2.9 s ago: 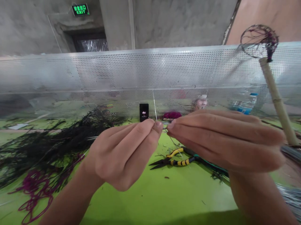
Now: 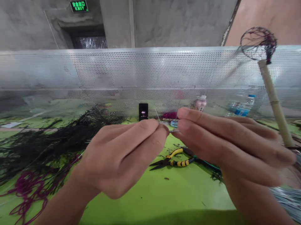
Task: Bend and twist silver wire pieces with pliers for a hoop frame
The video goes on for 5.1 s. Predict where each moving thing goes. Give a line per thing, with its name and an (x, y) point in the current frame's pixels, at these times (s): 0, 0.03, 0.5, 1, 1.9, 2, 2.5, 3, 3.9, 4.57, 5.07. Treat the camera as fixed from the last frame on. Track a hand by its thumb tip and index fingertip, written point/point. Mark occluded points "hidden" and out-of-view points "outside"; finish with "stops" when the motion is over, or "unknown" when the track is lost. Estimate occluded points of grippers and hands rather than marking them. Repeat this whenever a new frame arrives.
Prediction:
thin silver wire piece: (170, 131) (170, 131) (170, 130) (172, 131) (163, 128) (161, 127) (161, 131) (170, 129) (172, 130) (165, 126) (168, 130)
left hand: (151, 143)/(166, 138) (152, 141)/(165, 137) (159, 145)/(165, 135) (159, 145)/(167, 134) (158, 130)/(153, 136) (155, 129)/(149, 140) (160, 133)/(151, 146) (161, 134)/(164, 128) (164, 137)/(163, 134) (152, 132)/(157, 125) unknown

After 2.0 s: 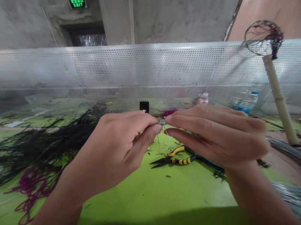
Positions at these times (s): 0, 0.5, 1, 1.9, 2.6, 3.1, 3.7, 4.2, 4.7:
thin silver wire piece: (163, 125) (164, 128) (173, 126) (175, 127) (167, 123) (171, 128) (170, 129) (166, 127) (165, 123)
left hand: (157, 126)/(151, 138) (163, 130)/(154, 144) (164, 132)/(166, 126) (166, 135)/(165, 132) (155, 130)/(159, 122) unknown
right hand: (169, 126)/(166, 131) (169, 133)/(170, 140) (168, 132)/(173, 134) (176, 119)/(180, 137) (167, 115)/(169, 117) (174, 126)/(171, 131) (176, 130)/(171, 135) (167, 133)/(168, 135) (167, 126)/(165, 117)

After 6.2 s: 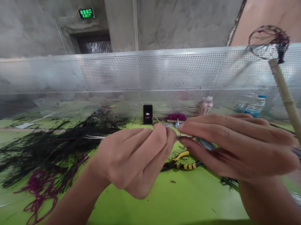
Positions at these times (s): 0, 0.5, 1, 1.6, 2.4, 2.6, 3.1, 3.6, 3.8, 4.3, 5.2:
thin silver wire piece: (178, 136) (175, 134) (165, 133) (168, 131) (167, 130) (168, 131) (162, 133) (169, 137) (169, 137) (171, 138) (165, 144)
left hand: (164, 146)/(169, 136) (167, 140)/(167, 134) (160, 131)/(153, 136) (155, 130)/(157, 134) (161, 131)/(158, 134) (162, 132)/(158, 135) (160, 136)/(170, 136) (166, 143)/(169, 142) (166, 142)/(173, 138) (166, 143)/(177, 140) (167, 158)/(166, 157)
right hand: (181, 133)/(180, 133) (176, 138)/(183, 149) (173, 135)/(171, 136) (170, 130)/(170, 136) (173, 131)/(172, 136) (174, 131)/(173, 137) (172, 131)/(168, 138) (184, 137)/(174, 138) (179, 137)/(173, 144) (176, 141)/(187, 157) (173, 142)/(176, 154)

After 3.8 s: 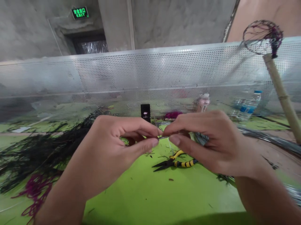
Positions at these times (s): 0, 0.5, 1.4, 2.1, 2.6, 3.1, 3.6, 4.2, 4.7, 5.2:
thin silver wire piece: (161, 137) (163, 138) (158, 144) (165, 142) (161, 135) (164, 133) (166, 129) (164, 130) (162, 138) (167, 138)
left hand: (159, 141)/(165, 138) (158, 143)/(168, 139) (160, 158)/(159, 157) (158, 142)/(154, 150) (162, 141)/(154, 148) (166, 138)/(173, 137) (168, 132)/(171, 130) (161, 127)/(163, 134) (164, 149)/(164, 149) (161, 137)/(159, 146)
right hand: (171, 136)/(165, 143) (169, 140)/(179, 156) (166, 141)/(169, 154) (167, 142)/(178, 157) (167, 133)/(172, 148) (170, 132)/(173, 147) (170, 129)/(174, 143) (166, 130)/(175, 143) (171, 136)/(175, 151) (170, 138)/(188, 154)

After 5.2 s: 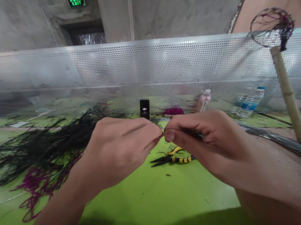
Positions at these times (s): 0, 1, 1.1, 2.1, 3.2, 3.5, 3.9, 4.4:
thin silver wire piece: (163, 134) (161, 126) (160, 126) (157, 138) (157, 131) (158, 133) (158, 131) (159, 128)
left hand: (157, 133)/(154, 142) (161, 130)/(169, 122) (159, 129)/(166, 125) (160, 144)/(148, 137) (159, 124)/(163, 115) (160, 134)/(156, 102) (158, 134)/(152, 100) (159, 130)/(166, 117)
right hand: (167, 134)/(185, 152) (165, 125)/(172, 142) (164, 125)/(171, 141) (162, 138)/(172, 156) (164, 130)/(169, 145) (165, 133)/(168, 148) (163, 130)/(168, 145) (165, 127)/(172, 142)

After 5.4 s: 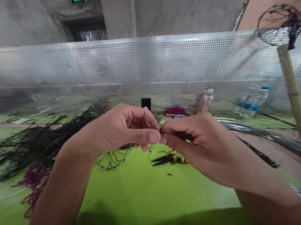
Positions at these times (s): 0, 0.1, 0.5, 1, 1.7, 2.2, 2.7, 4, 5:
thin silver wire piece: (159, 134) (158, 137) (159, 142) (157, 140) (164, 125) (160, 130) (163, 128) (161, 130) (164, 138)
left hand: (163, 139)/(156, 139) (165, 145)/(158, 138) (164, 147)/(164, 139) (158, 141)/(159, 141) (157, 126)/(155, 129) (161, 128)/(164, 111) (166, 130)/(160, 94) (164, 135)/(160, 137) (153, 134)/(157, 141)
right hand: (166, 137)/(180, 151) (165, 137)/(183, 151) (170, 143)/(172, 159) (159, 141)/(170, 155) (164, 124)/(169, 137) (166, 130)/(172, 147) (168, 128)/(176, 144) (162, 132)/(175, 147) (160, 140)/(174, 153)

